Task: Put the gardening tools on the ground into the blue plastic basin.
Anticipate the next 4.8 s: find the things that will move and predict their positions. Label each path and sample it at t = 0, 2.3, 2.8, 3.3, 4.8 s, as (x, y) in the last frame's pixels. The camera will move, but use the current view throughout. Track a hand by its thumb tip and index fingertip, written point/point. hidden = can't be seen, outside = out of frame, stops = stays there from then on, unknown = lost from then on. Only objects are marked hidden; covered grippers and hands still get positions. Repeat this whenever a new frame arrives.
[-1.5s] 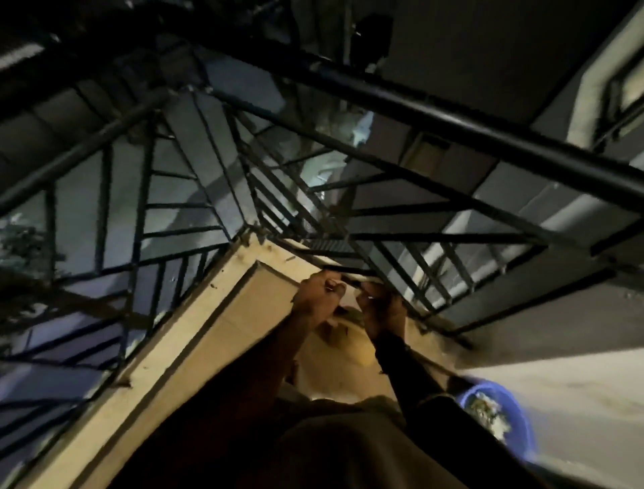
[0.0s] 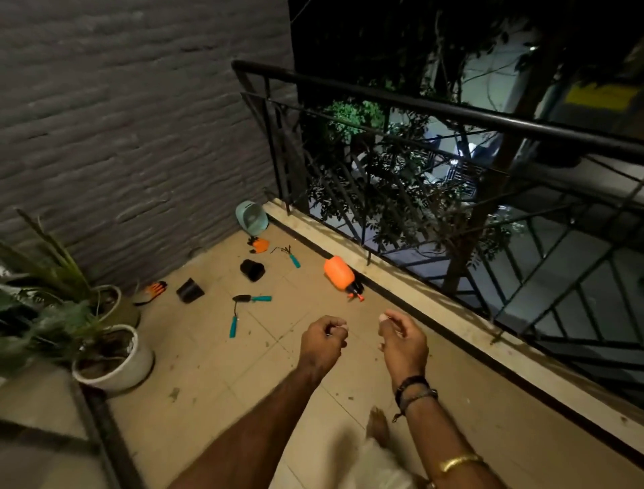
orange pump spray bottle: (340, 273) hidden hidden (305, 161) (377, 212)

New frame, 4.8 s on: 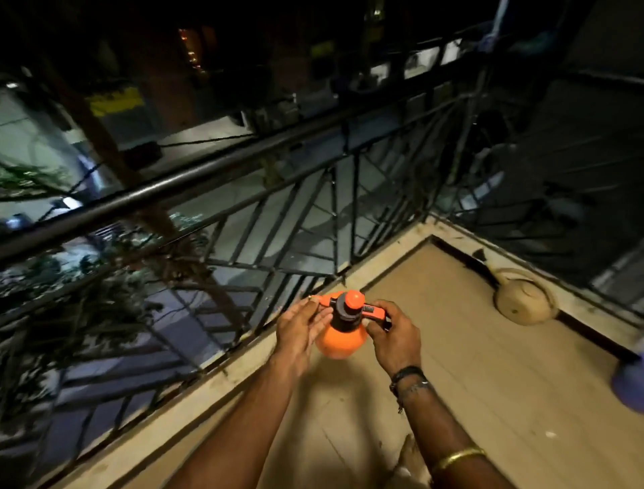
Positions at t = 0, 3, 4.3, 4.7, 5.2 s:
orange pump spray bottle: (342, 331) hidden (470, 206) (470, 206) hidden

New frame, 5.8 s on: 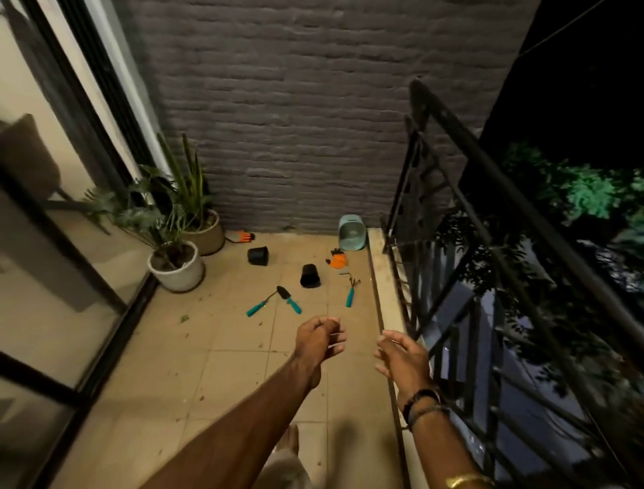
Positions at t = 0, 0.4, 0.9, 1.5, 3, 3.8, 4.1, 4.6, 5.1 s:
light blue plastic basin: (351, 232) (351, 232) (351, 232) (351, 232) (307, 200) (227, 195) (202, 224) (134, 355) outside
left hand: (335, 324)/(341, 323) (315, 245)/(317, 244) (312, 190)/(315, 191) (334, 184)/(335, 187) (298, 165)/(298, 167) (217, 170)/(222, 174) (201, 205)/(209, 206) (159, 353)/(158, 348) outside
right hand: (380, 341)/(382, 334) (355, 255)/(355, 251) (348, 198)/(348, 196) (350, 196)/(350, 194) (297, 166)/(294, 172) (257, 153)/(251, 145) (233, 171)/(223, 166) (171, 260)/(150, 260) outside

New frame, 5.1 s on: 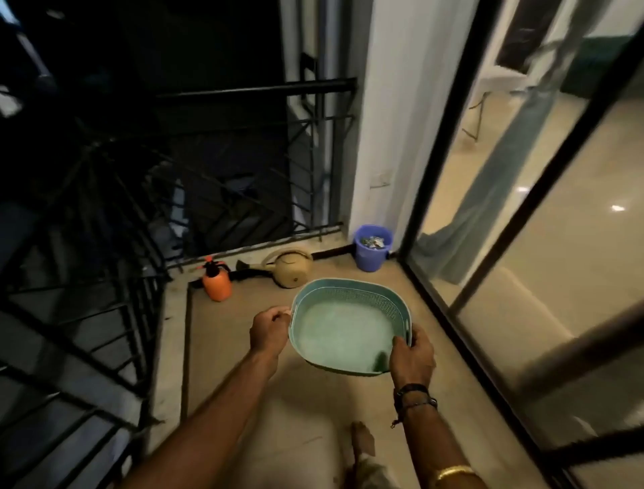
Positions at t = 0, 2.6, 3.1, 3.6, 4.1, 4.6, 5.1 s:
light blue plastic basin: (350, 327) hidden (205, 340) stops

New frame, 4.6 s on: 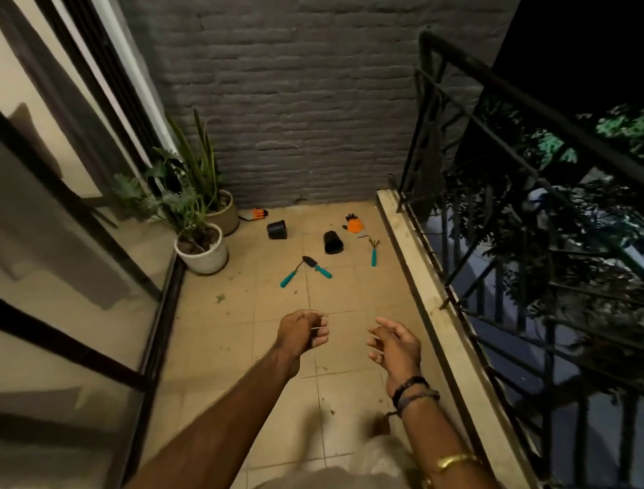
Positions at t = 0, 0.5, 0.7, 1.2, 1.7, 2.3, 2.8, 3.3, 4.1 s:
teal-handled trowel: (316, 266) (316, 266) (316, 266) (316, 266) (316, 266) (316, 269) (316, 229) (341, 162) (393, 215)
teal-handled weeder: (292, 274) (292, 274) (292, 274) (292, 274) (292, 274) (295, 276) (296, 232) (319, 160) (383, 199)
left hand: (319, 322)/(324, 320) (296, 236)/(299, 236) (290, 216)/(292, 217) (277, 197)/(281, 196) (297, 240)/(293, 243) (293, 279)/(287, 274) (300, 234)/(293, 233) (319, 162)/(313, 160) (365, 198)/(372, 193)
right hand: (376, 329)/(376, 321) (336, 220)/(335, 215) (326, 205)/(325, 201) (309, 193)/(307, 191) (315, 238)/(315, 240) (322, 272)/(322, 270) (318, 234)/(321, 233) (338, 169)/(345, 167) (371, 217)/(382, 225)

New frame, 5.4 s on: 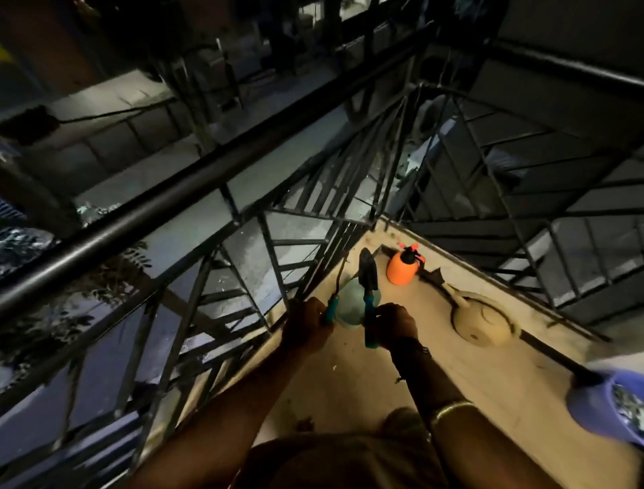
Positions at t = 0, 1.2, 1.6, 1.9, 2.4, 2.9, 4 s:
teal-handled trowel: (368, 292) (375, 265) (359, 292) (355, 306) (351, 309) (351, 309) hidden
teal-handled weeder: (334, 297) (362, 285) (361, 292) (361, 295) (361, 300) (358, 308) hidden
left hand: (332, 320)/(324, 313) (378, 286)/(369, 294) unknown
right hand: (362, 318)/(372, 316) (391, 276)/(389, 271) (372, 293)/(371, 288) (361, 297)/(358, 296) (370, 300)/(368, 302) (362, 304)/(356, 303) (353, 408)/(336, 408)

